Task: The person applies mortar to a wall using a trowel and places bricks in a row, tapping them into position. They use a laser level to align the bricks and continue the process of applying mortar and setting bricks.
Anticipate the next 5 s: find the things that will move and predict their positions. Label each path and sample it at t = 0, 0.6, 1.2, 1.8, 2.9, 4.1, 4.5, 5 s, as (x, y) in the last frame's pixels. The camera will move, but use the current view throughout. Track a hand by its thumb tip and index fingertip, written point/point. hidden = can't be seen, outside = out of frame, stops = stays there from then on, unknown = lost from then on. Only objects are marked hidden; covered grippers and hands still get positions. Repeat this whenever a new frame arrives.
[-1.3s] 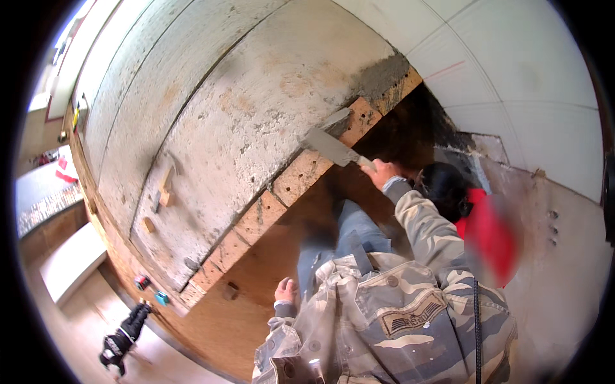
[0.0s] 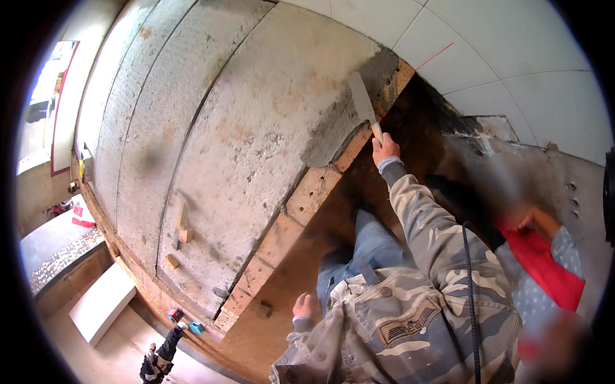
metal brick trowel with wooden handle: (365, 105) (366, 111) (308, 188) (351, 104) (342, 150) (272, 229) (307, 203) (267, 254)
left hand: (308, 297)/(309, 294) (312, 303)/(312, 301) (287, 321)/(289, 319) (302, 329)/(303, 327) (283, 322)/(284, 319) (271, 330)/(272, 327) (276, 334)/(276, 331) (264, 338)/(265, 335)
right hand: (373, 140)/(380, 140) (382, 133)/(390, 130) (326, 209)/(334, 203) (362, 129)/(371, 130) (352, 180)/(359, 172) (287, 248)/(292, 252) (314, 228)/(314, 235) (285, 270)/(294, 267)

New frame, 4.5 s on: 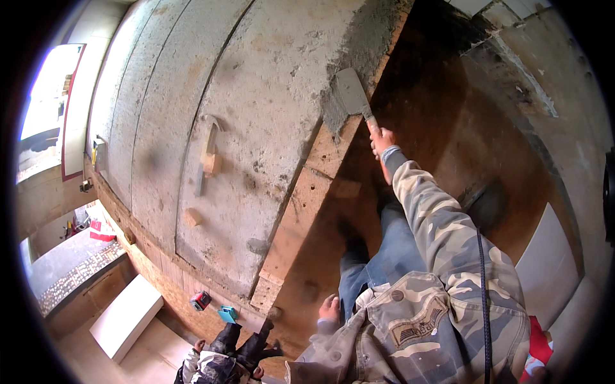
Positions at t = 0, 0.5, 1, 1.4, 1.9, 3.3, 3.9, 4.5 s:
metal brick trowel with wooden handle: (357, 99) (318, 170) (358, 73) (361, 114) (336, 168) (381, 205) (481, 222) (465, 214)
left hand: (336, 298)/(335, 295) (319, 308)/(319, 305) (337, 293)/(336, 290) (331, 299)/(331, 296) (321, 307)/(321, 304) (346, 291)/(345, 290) (390, 284)/(372, 275) (393, 269)/(384, 265)
right hand: (370, 126)/(371, 139) (344, 186)/(353, 184) (372, 100)/(383, 104) (362, 142)/(362, 159) (355, 188)/(365, 192) (402, 224)/(406, 226) (476, 237)/(474, 242) (462, 231)/(463, 235)

